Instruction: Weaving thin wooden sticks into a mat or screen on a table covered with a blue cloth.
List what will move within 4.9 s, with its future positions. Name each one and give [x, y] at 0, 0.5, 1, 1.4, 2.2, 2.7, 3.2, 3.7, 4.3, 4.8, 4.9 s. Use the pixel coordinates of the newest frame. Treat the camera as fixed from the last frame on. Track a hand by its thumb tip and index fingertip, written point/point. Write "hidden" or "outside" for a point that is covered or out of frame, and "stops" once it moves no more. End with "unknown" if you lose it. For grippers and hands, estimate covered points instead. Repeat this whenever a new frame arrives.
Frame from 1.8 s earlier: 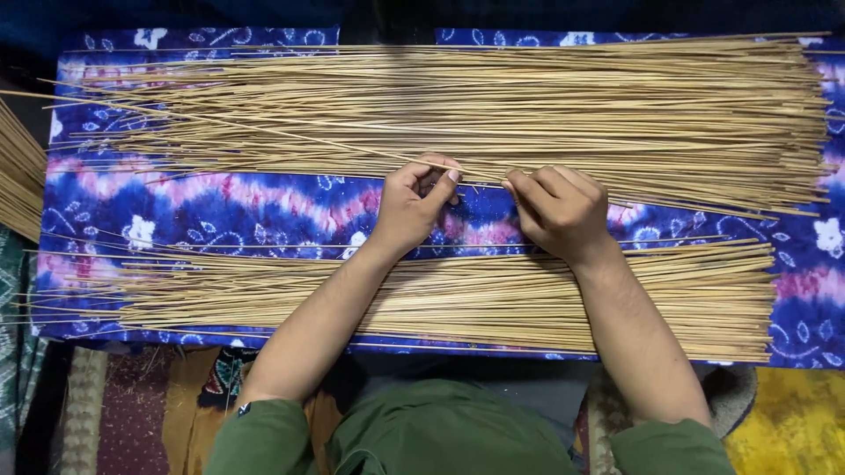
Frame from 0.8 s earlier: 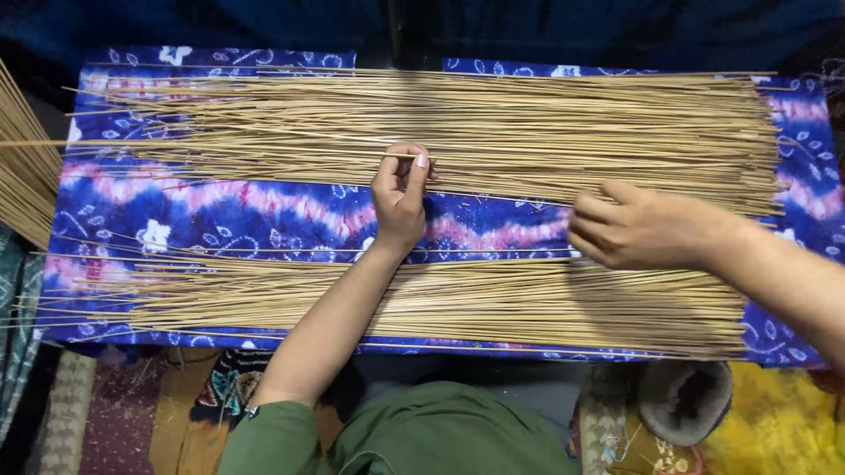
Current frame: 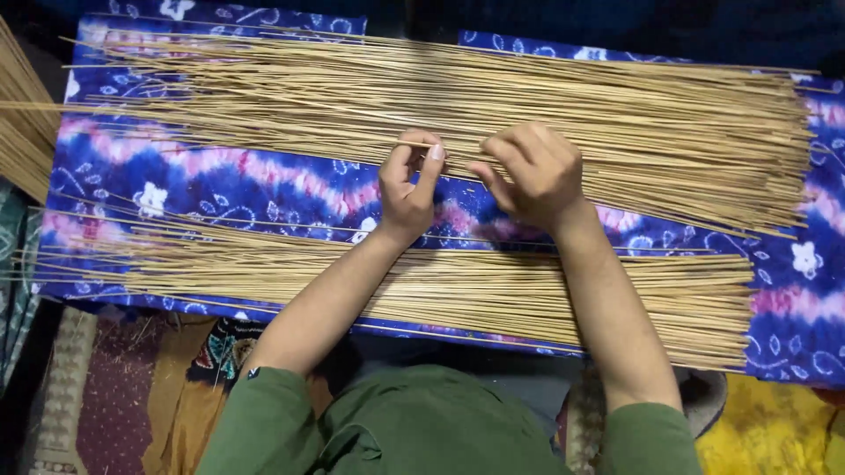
thin wooden stick: [205, 121] [278, 126] [336, 152] [359, 157] [411, 175] stops
left hand: [436, 148]/[442, 150] [470, 169]/[469, 168] [480, 164]/[483, 164] [481, 161]/[489, 168] [448, 179]/[460, 180] [453, 179]/[464, 185] stops
right hand: [476, 165]/[481, 149] [521, 161]/[496, 158] [537, 178]/[518, 168] [541, 179]/[519, 169] [520, 190]/[496, 179] stops

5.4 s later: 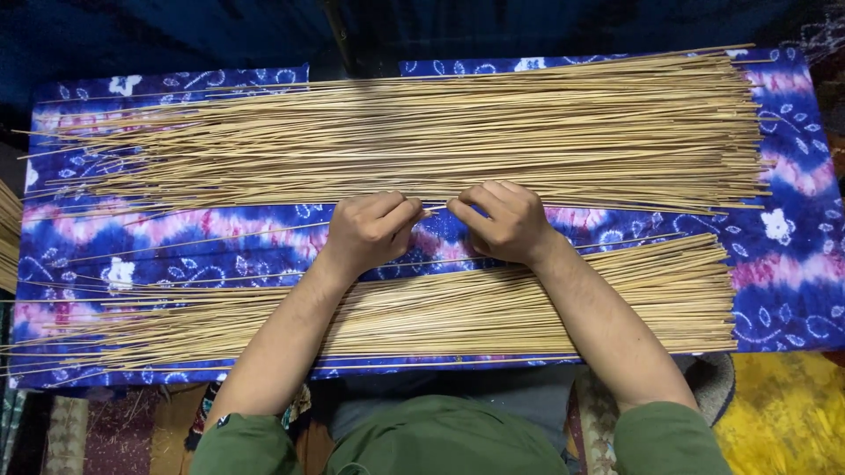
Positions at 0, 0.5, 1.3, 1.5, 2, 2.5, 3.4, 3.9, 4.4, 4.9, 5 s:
right hand: [470, 215]/[449, 206] [471, 212]/[449, 203] [471, 211]/[452, 205] [472, 211]/[452, 203] [466, 219]/[455, 207] [458, 228]/[449, 210] [470, 214]/[456, 203] [479, 207]/[461, 200] [474, 210]/[460, 200] stops

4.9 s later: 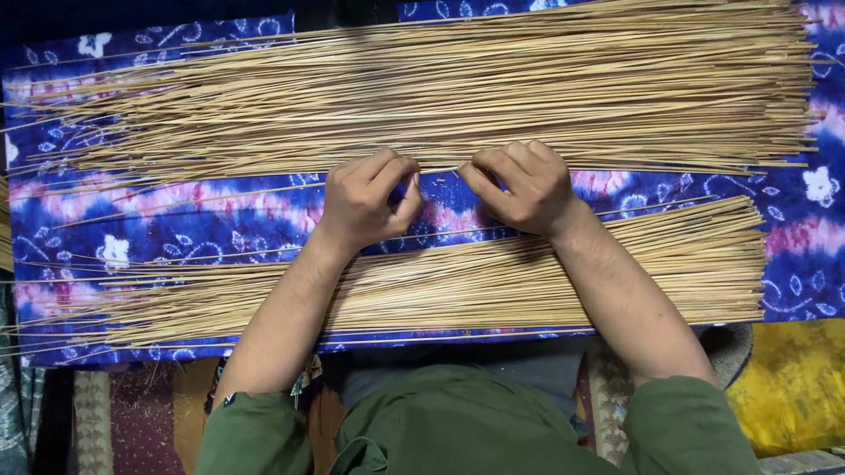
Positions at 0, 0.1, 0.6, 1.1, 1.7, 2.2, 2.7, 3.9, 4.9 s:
right hand: [479, 174]/[465, 169] [478, 172]/[464, 169] [477, 176]/[463, 169] [485, 173]/[464, 164] [487, 174]/[464, 164] [490, 168]/[466, 168] [487, 165]/[468, 170] [460, 170]/[472, 175] [460, 167]/[469, 166]

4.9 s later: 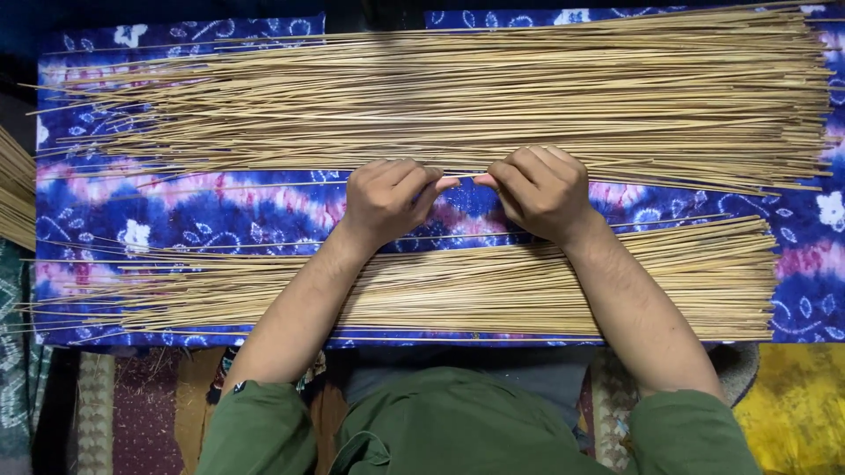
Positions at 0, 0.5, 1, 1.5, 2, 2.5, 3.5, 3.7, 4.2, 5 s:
thin wooden stick: [379, 179] [378, 181] [378, 172] [383, 175] [383, 166] [392, 137] [403, 148] stops
left hand: [449, 179]/[436, 179] [451, 177]/[424, 185] [430, 164]/[417, 167] [438, 171]/[437, 177] [422, 160]/[421, 158] [391, 135]/[394, 134] [413, 143]/[419, 145] [419, 143]/[424, 146] [411, 138]/[412, 137] [417, 141]/[413, 143]
right hand: [482, 172]/[490, 172] [486, 174]/[492, 174] [499, 158]/[501, 159] [491, 173]/[482, 173] [512, 154]/[510, 153] [531, 138]/[535, 132] [503, 148]/[501, 148] [496, 148]/[498, 148] [506, 135]/[506, 137] [515, 133]/[516, 133]

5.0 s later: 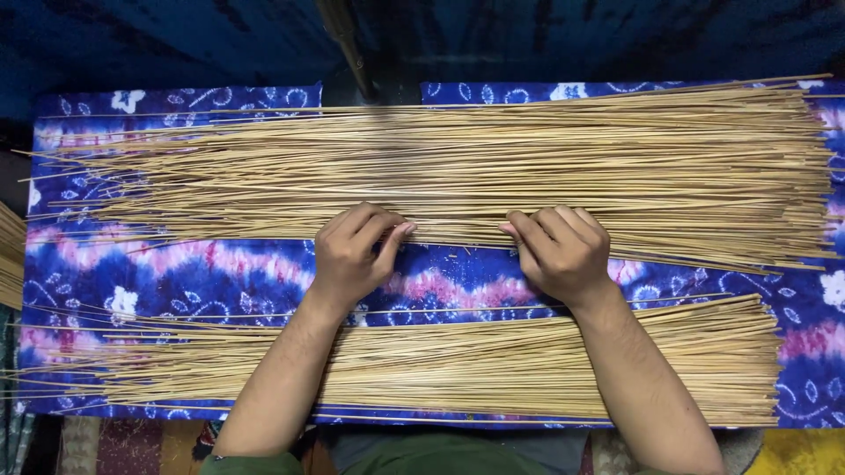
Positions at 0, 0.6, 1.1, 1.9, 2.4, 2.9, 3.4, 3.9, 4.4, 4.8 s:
left hand: [409, 223]/[405, 225] [421, 237]/[421, 238] [403, 215]/[380, 217] [411, 229]/[396, 231] [412, 235]/[407, 235] [392, 220]/[388, 223] [386, 215]/[379, 216] [388, 222]/[389, 223] stops
right hand: [509, 219]/[510, 219] [505, 233]/[504, 230] [525, 214]/[526, 211] [512, 223]/[514, 220] [503, 233]/[501, 232] [511, 224]/[513, 223] [513, 224]/[529, 221] [516, 222]/[522, 227] [515, 224]/[518, 227] [513, 223]/[511, 226]

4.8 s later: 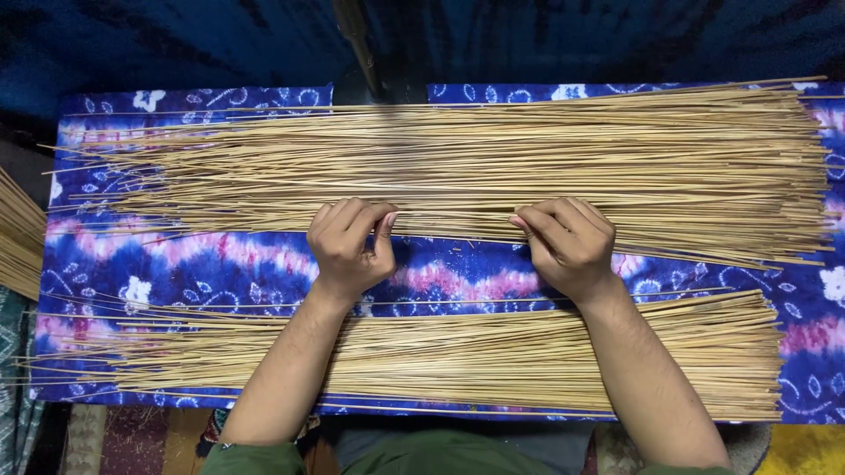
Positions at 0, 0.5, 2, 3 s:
thin wooden stick: [403, 211] [403, 213] [404, 226] [404, 228]
left hand: [392, 211]/[397, 213] [393, 213]/[395, 217] [420, 225]/[419, 226] [437, 229]/[443, 229]
right hand: [514, 213]/[512, 216] [516, 211]/[514, 218] [511, 236]/[494, 228] [492, 233]/[479, 234]

